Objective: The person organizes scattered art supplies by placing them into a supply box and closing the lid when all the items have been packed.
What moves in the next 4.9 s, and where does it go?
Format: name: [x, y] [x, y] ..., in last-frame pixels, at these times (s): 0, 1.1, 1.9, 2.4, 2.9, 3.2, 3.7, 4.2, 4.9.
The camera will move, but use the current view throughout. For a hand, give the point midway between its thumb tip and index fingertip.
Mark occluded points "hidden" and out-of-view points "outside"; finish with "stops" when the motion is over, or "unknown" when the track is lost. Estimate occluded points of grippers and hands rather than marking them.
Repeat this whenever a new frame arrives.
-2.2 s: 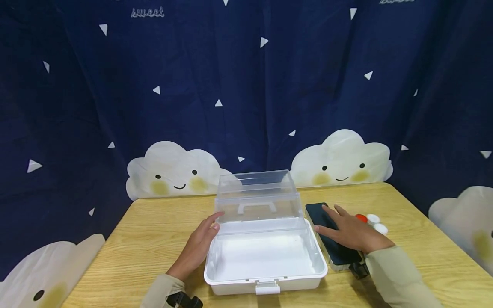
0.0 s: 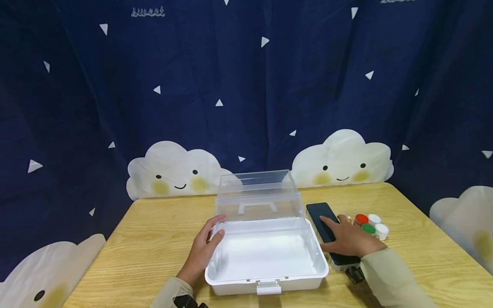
paint palette box with dark teal lid: [332, 235] [332, 235] [331, 233] [329, 224] [327, 216] [327, 209] [328, 202] [330, 193] [332, 183]
right hand: [320, 233] [323, 242] [329, 240] [326, 229] [330, 220] [333, 212] [338, 203] [341, 194] [347, 187]

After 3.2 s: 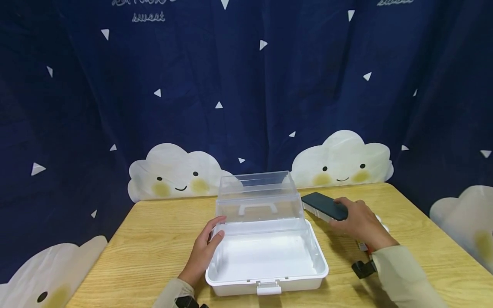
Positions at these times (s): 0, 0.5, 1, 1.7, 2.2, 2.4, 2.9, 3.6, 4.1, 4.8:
paint palette box with dark teal lid: [327, 210] [328, 202] [329, 194] [331, 184] [329, 180] [327, 180] [317, 183] [302, 195] [294, 206] [280, 227]
right hand: [333, 212] [337, 203] [340, 194] [346, 187] [346, 185] [345, 184] [337, 188] [326, 197] [319, 206] [306, 223]

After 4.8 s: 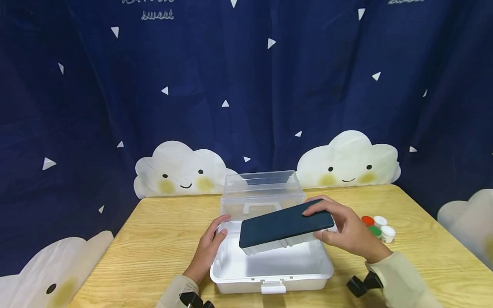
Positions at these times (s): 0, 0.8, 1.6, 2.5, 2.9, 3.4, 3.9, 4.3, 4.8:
paint palette box with dark teal lid: [286, 227] [279, 244] [279, 248] [277, 250] stops
right hand: [312, 223] [302, 237] [297, 245] [295, 248] [294, 242] [299, 245] [299, 245] [303, 242] [309, 242]

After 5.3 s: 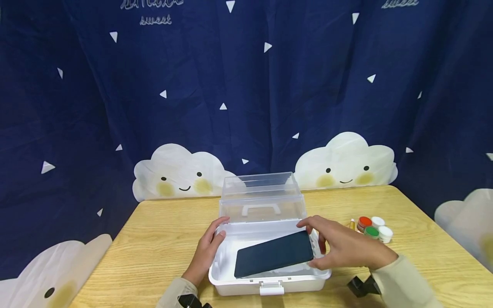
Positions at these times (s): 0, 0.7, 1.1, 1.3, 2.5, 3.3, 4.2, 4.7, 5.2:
paint palette box with dark teal lid: [274, 256] [272, 257] [269, 260] [269, 260] [266, 264] stops
right hand: [305, 245] [302, 251] [298, 260] [298, 262] [304, 266] [304, 266] [305, 257] [320, 243] [331, 231]

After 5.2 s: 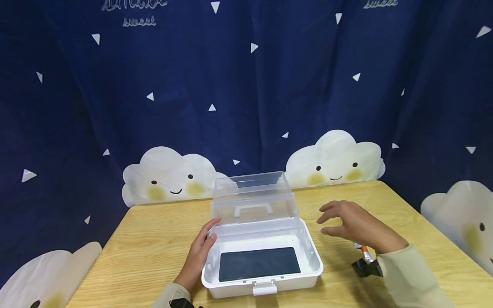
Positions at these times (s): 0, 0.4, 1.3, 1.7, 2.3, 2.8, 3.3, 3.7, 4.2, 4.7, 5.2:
right hand: [322, 228] [332, 222] [343, 220] [344, 225] stops

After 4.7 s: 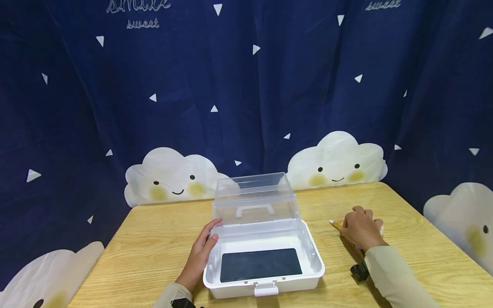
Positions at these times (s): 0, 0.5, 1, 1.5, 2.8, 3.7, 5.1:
ochre paint tube with white cap: [337, 226] [336, 224] [330, 215] [321, 203] [311, 201] [298, 205] [284, 217]
right hand: [346, 231] [345, 229] [339, 221] [328, 207] [319, 205] [305, 210] [293, 221]

